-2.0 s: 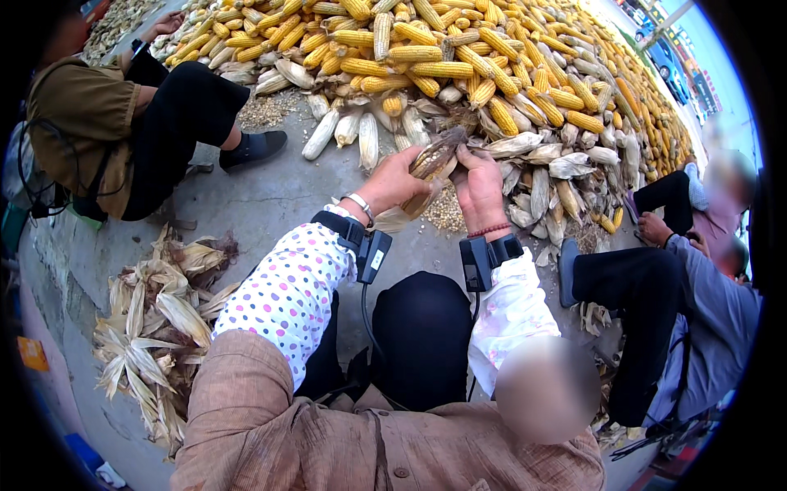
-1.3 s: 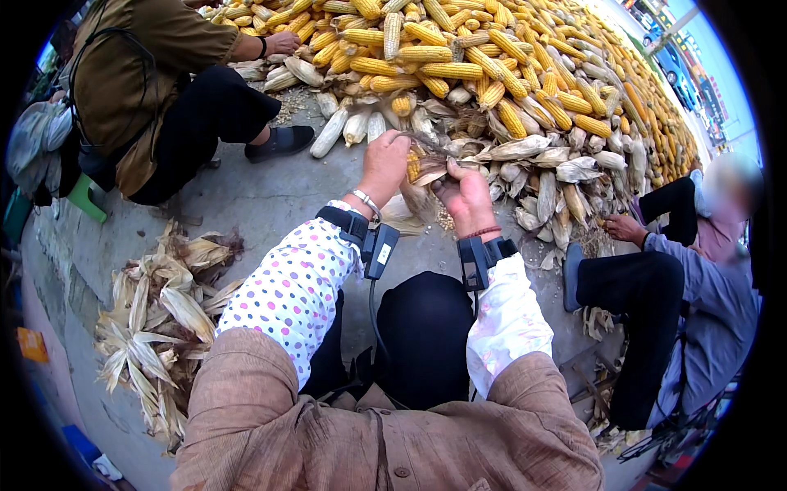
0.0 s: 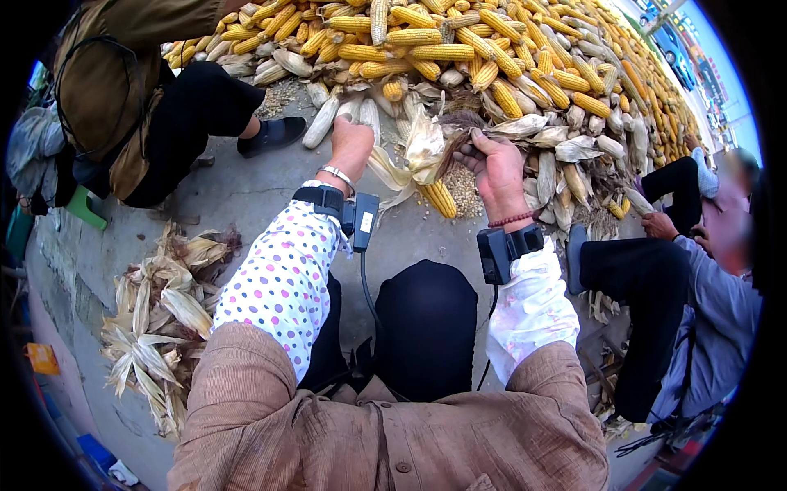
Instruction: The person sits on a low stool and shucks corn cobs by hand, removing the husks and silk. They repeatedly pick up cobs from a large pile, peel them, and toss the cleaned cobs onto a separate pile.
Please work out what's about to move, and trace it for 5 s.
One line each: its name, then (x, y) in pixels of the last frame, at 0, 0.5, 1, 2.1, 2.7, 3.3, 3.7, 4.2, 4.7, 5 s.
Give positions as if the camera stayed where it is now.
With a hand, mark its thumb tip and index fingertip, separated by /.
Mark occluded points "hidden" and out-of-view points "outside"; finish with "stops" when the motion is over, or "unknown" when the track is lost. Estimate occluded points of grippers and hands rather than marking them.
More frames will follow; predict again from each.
long yellow corn cob: (437, 194) (407, 157) (405, 171) (448, 167) (446, 178) (456, 172) (455, 169) (461, 209) (440, 171) (449, 179)
corn husk with brown silk: (424, 147) (400, 105) (398, 99) (485, 122) (507, 134) (508, 126) (523, 131) (547, 162) (523, 388) (517, 436)
pale inner husk leaves: hidden hidden hidden hidden hidden hidden (427, 139) (449, 164) (440, 144) (451, 151)
left hand: (366, 128)/(357, 120) (424, 145)/(375, 117) (374, 110)/(364, 104) (430, 169)/(410, 162) (437, 212)/(442, 195) (458, 191)/(458, 191) (434, 196)/(439, 172) (424, 212)/(430, 190) (406, 176)/(409, 162) (411, 179)/(419, 166)
right hand: (481, 130)/(477, 131) (450, 88)/(447, 87) (426, 112)/(426, 109) (495, 123)/(495, 116) (506, 133)/(494, 123) (513, 131)/(507, 117) (519, 134)/(513, 123) (547, 180)/(546, 177) (532, 400)/(535, 399) (525, 464)/(527, 465)

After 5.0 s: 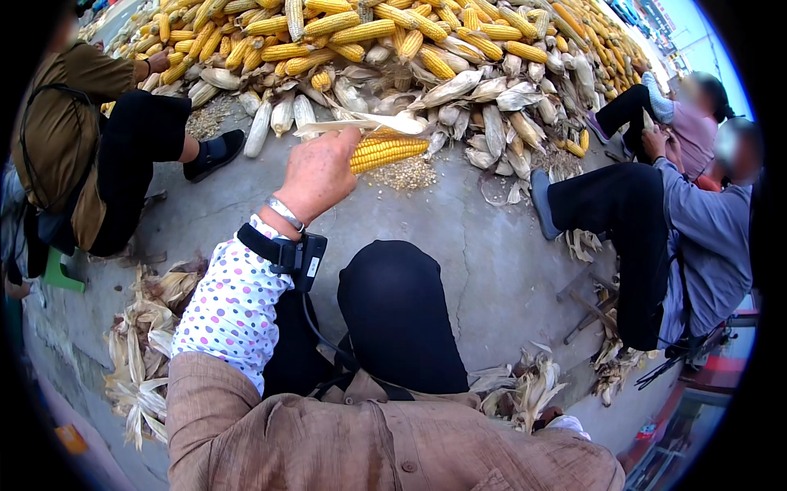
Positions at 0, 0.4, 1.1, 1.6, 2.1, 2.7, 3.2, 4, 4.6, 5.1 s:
long yellow corn cob: (384, 152) (388, 161) (393, 154) (413, 152) (375, 128) (425, 165) (447, 248) hidden hidden hidden
pale inner husk leaves: (379, 124) (387, 132) (410, 91) (492, 104) (493, 223) hidden hidden hidden hidden hidden
left hand: (345, 161)/(351, 147) (353, 166)/(361, 151) (356, 163)/(372, 139) (378, 178)/(385, 149) (381, 164)/(371, 150) (417, 198)/(400, 176) (381, 171)/(372, 147) (315, 155)/(302, 130) (281, 174)/(270, 152) (277, 184)/(267, 160)
right hand: (547, 416)/(550, 416) (469, 219)/(480, 185) (424, 117)/(419, 111) (474, 116)/(472, 114) (499, 243)/(501, 249) (454, 196)/(436, 192) (448, 240)/(438, 247) (395, 171)/(396, 164) (355, 198)/(349, 190) (344, 197)/(343, 193)

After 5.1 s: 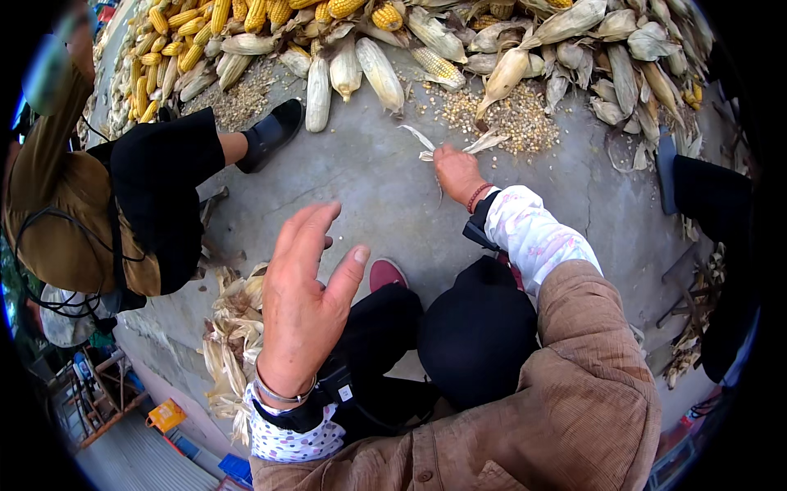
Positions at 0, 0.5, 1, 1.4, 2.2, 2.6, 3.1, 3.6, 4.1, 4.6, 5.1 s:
short yellow corn cob: (505, 76) (505, 76) (505, 76) (505, 76) (505, 76) (505, 76) (505, 76) (505, 76) (505, 76) (503, 92) (512, 159)
thin husk scraps: (453, 149) (465, 149) (540, 207) hidden hidden hidden hidden hidden hidden hidden hidden
loose corn kernels: (510, 119) (510, 119) (510, 119) (510, 119) (518, 117) (507, 125) (526, 122) (520, 117) (524, 112) stops
left hand: (363, 253)/(337, 210) (393, 264)/(368, 220) (408, 268)/(384, 225) (449, 285)/(439, 237) (441, 261)/(428, 219) (450, 246)/(437, 205) (452, 246)/(446, 203) (468, 252)/(459, 208) (464, 256)/(458, 213) (470, 258)/(462, 219) (472, 253)/(457, 213)
right hand: (446, 164)/(444, 158) (454, 173)/(454, 167) (530, 225)/(528, 219) (587, 328)/(588, 325) (494, 158)/(495, 131) (529, 123)/(529, 104) (520, 164)/(522, 144) (484, 167)/(481, 156) (542, 148)/(544, 143) (506, 86)/(497, 75) (508, 181)/(514, 155)

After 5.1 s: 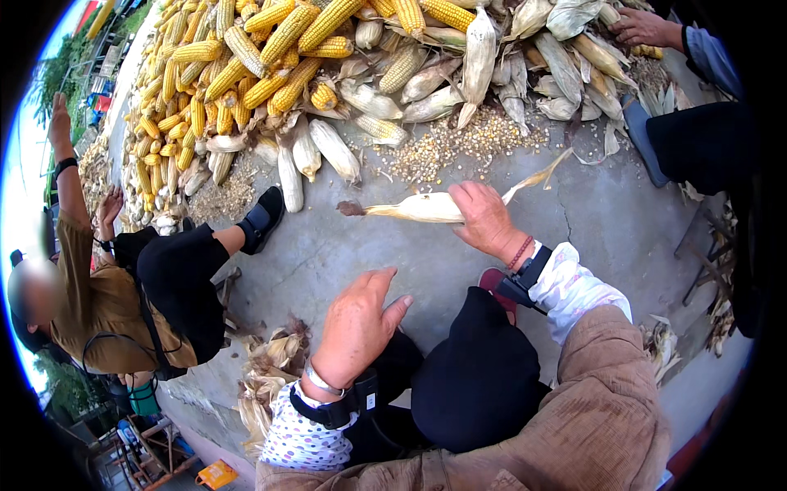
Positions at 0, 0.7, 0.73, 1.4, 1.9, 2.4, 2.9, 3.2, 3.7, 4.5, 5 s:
short yellow corn cob: (433, 207) (441, 232) (442, 238) (415, 274) (418, 248) (418, 175) (399, 163) (351, 236) (376, 233) (372, 216) (416, 140)
bundle of dry corn husk: hidden hidden hidden hidden hidden (428, 213) (461, 189) (382, 329) (412, 310) (390, 317) (405, 264)
left hand: (405, 301)/(389, 269) (388, 205)/(395, 200) (394, 203)/(398, 198) (406, 221)/(403, 220) (389, 215)/(400, 216) (320, 204)/(333, 208) (289, 205)/(301, 204) (260, 209)/(270, 190) (309, 212)/(325, 192) (300, 204)/(335, 179) (352, 210)/(369, 221)
right hand: (459, 219)/(455, 195) (468, 243)/(466, 186) (468, 236)/(464, 178) (411, 236)/(401, 216) (428, 169)/(420, 170) (516, 120)/(509, 115) (548, 137)/(545, 132) (522, 131)/(522, 105) (401, 241)/(380, 197) (378, 275)/(357, 196) (430, 123)/(406, 82)

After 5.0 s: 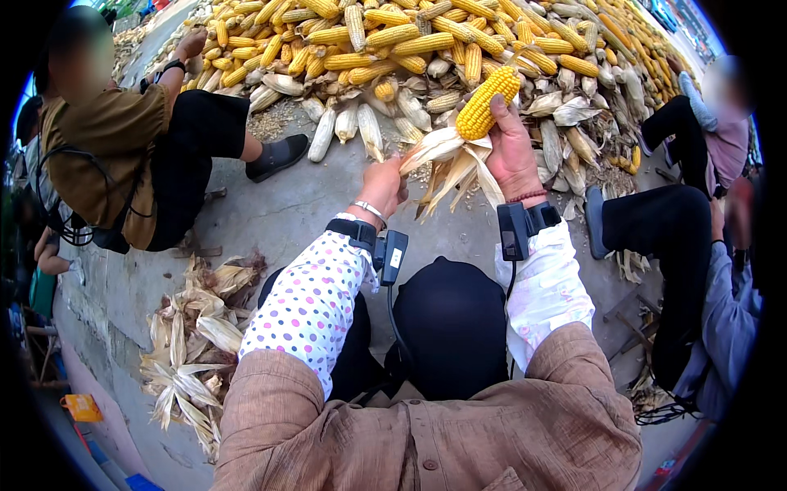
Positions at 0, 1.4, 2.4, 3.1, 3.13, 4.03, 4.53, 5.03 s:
short yellow corn cob: (487, 103) (428, 183) (432, 234) (442, 191) (445, 193) (501, 300) (515, 333) hidden
bundle of dry corn husk: (453, 162) (456, 142) (520, 218) (570, 375) stops
left hand: (396, 152)/(404, 165) (439, 172)/(438, 180) (428, 245)/(434, 219) (443, 210)/(441, 176) (446, 212)/(444, 176) (551, 195)/(544, 174) (512, 186)/(503, 167) (491, 195)/(482, 176)
right hand: (499, 96)/(487, 84) (448, 173)/(450, 167) (481, 243)/(483, 240) (538, 365)/(540, 360) (534, 353)/(537, 348) (531, 251)/(517, 254) (507, 312)/(502, 317) (507, 189)/(511, 177)

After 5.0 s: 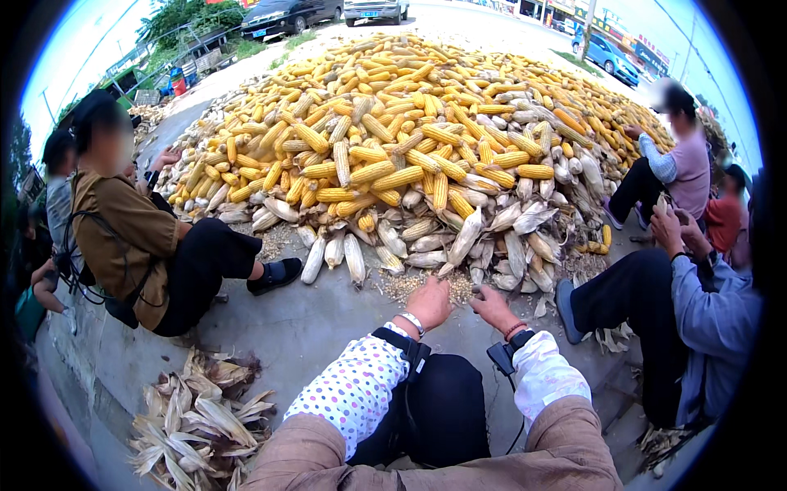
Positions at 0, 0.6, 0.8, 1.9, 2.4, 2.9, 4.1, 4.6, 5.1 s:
low folding stool: hidden hidden hidden (394, 430) (396, 432) (374, 431) hidden hidden hidden
pair of unhusked corn cobs: hidden hidden hidden hidden hidden hidden (514, 273) (518, 286) (493, 327)
left hand: (452, 308)/(444, 292) (428, 294)/(418, 276) (412, 261)/(407, 250) (400, 307)/(392, 312) (409, 297)/(401, 299) (408, 267)/(401, 266) (450, 272)/(448, 265) stops
right hand: (470, 300)/(474, 289) (447, 453)/(447, 450) (451, 447)/(449, 444) (502, 426)/(499, 430) (472, 426)/(469, 429) (393, 420)/(390, 419) (498, 281)/(500, 267) (504, 296)/(501, 294) (477, 356)/(474, 353)

